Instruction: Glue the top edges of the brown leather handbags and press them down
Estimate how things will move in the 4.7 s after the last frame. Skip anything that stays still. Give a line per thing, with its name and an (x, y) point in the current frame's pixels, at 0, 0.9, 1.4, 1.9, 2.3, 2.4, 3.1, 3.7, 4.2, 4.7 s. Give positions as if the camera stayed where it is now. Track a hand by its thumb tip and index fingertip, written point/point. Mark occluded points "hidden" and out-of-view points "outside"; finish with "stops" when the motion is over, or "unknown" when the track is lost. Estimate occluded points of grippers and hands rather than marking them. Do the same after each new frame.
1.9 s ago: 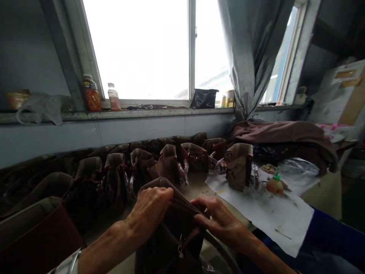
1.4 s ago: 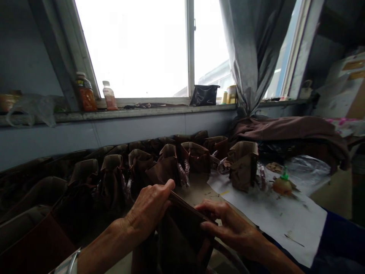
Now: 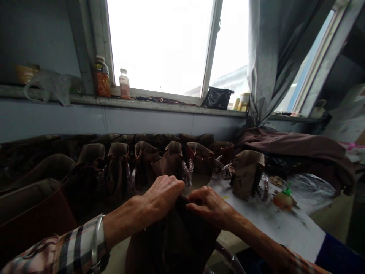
brown leather handbag with plastic-wrapped handles: (174, 239) (181, 234) (177, 226) (176, 226) (177, 226) (178, 224) (182, 222) (160, 232) (147, 236) (139, 239)
left hand: (173, 195)/(176, 198) (171, 214)/(165, 215) (160, 186)/(164, 182) (161, 183)/(163, 187) (163, 183)/(166, 186) (163, 182)/(165, 186) (182, 256)/(189, 235) unknown
right hand: (188, 206)/(197, 212) (186, 200)/(188, 205) (187, 204)/(185, 200) (185, 203)/(184, 200) (182, 200)/(184, 198) (179, 196)/(184, 201) (164, 183)/(165, 177) (166, 180)/(160, 172) (134, 201)/(123, 201) (126, 208)/(124, 210)

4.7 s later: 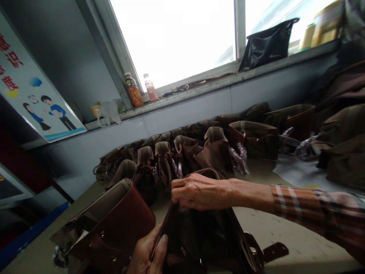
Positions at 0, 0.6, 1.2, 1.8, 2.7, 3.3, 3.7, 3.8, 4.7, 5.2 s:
brown leather handbag with plastic-wrapped handles: (202, 234) (197, 232) (196, 229) (197, 225) (200, 218) (207, 214) (205, 215) (206, 215) (202, 217) (207, 211)
left hand: (166, 230)/(171, 219) (167, 221)/(173, 214) (167, 215)/(174, 214) (166, 213)/(171, 219) (179, 192)/(173, 204) (187, 190)/(186, 195) (185, 190)/(186, 189) (186, 190)/(186, 189) (184, 190)/(186, 193) (195, 186)/(197, 183)
right hand: (182, 204)/(181, 206) (178, 203)/(174, 205) (177, 191)/(181, 194) (179, 195)/(178, 191) (201, 185)/(200, 183) (201, 180)/(198, 177) (200, 181)/(199, 183) (198, 181)/(195, 182) (195, 181)/(194, 180) (215, 182)/(213, 183)

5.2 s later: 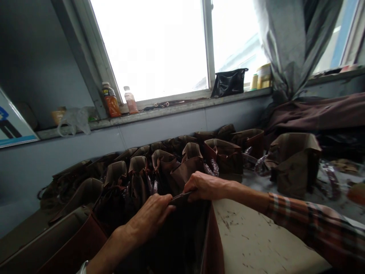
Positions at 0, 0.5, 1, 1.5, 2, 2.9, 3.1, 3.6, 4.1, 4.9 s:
brown leather handbag with plastic-wrapped handles: (180, 238) (185, 242) (187, 240) (188, 244) (193, 247) (190, 259) (190, 257) (184, 242) (183, 242) (183, 238)
left hand: (169, 207)/(172, 204) (173, 213)/(177, 213) (178, 205)/(180, 208) (191, 202)/(189, 211) (208, 216)/(199, 223) (201, 225)/(201, 233) (199, 221)/(199, 227) (186, 203)/(189, 208) (194, 202)/(199, 203) (191, 205)/(196, 208)
right hand: (189, 202)/(187, 203) (191, 208)/(188, 212) (204, 206)/(203, 207) (200, 206)/(208, 210) (222, 219)/(220, 222) (218, 229)/(216, 231) (215, 226)/(213, 226) (206, 210)/(205, 212) (203, 207)/(202, 208) (204, 207)/(203, 210)

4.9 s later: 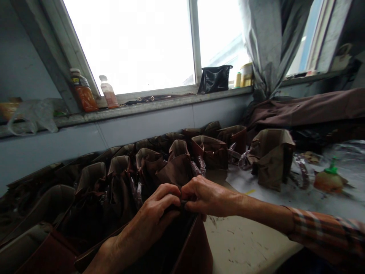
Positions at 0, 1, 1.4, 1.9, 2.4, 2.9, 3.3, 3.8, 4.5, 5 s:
brown leather handbag with plastic-wrapped handles: (167, 247) (162, 251) (162, 257) (162, 259) (162, 261) (162, 256) (164, 259) (165, 260) stops
left hand: (176, 207)/(181, 210) (176, 211)/(183, 211) (181, 213)/(189, 215) (184, 218)/(188, 224) (180, 215)/(184, 220) (181, 212)/(189, 212) (185, 224)/(192, 216) (187, 223)/(193, 216) (191, 223)/(193, 219) (189, 224)/(195, 221)
right hand: (190, 207)/(189, 211) (190, 210)/(193, 209) (196, 210)/(196, 212) (199, 214)/(199, 218) (195, 214)/(198, 218) (196, 213)/(199, 217) (195, 217)/(201, 222) (194, 217)/(198, 224) (197, 223)/(200, 228) (201, 224)/(202, 224)

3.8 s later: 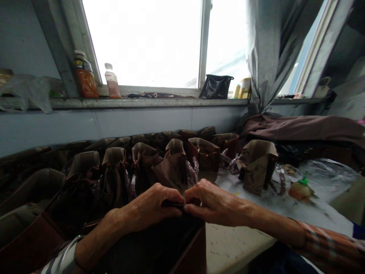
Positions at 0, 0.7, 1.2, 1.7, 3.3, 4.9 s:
brown leather handbag with plastic-wrapped handles: (157, 245) (156, 247) (157, 247) (160, 250) (163, 252) outside
left hand: (179, 214)/(185, 209) (184, 214)/(185, 211) (182, 214)/(187, 213) (188, 209)/(188, 215) (136, 192)/(139, 181) unknown
right hand: (187, 209)/(190, 216) (189, 214)/(191, 219) (192, 215)/(193, 216) (194, 217)/(199, 218) (182, 208)/(201, 215) (181, 211)/(177, 207)

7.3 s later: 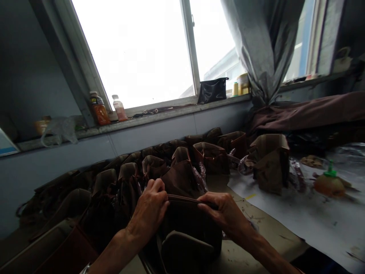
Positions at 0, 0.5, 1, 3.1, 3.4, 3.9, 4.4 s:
brown leather handbag with plastic-wrapped handles: (184, 236) (187, 234) (186, 234) (177, 237) (172, 235) (177, 231) (170, 229)
left hand: (165, 199)/(166, 207) (170, 198)/(168, 202) (170, 198)/(169, 203) outside (122, 243)/(121, 222) (144, 223)/(134, 210) (138, 218)/(142, 215)
right hand: (199, 203)/(194, 206) (203, 200)/(200, 205) (188, 199)/(186, 202) (177, 188)/(176, 180) (171, 188)/(166, 181) (162, 208)/(161, 203) unknown

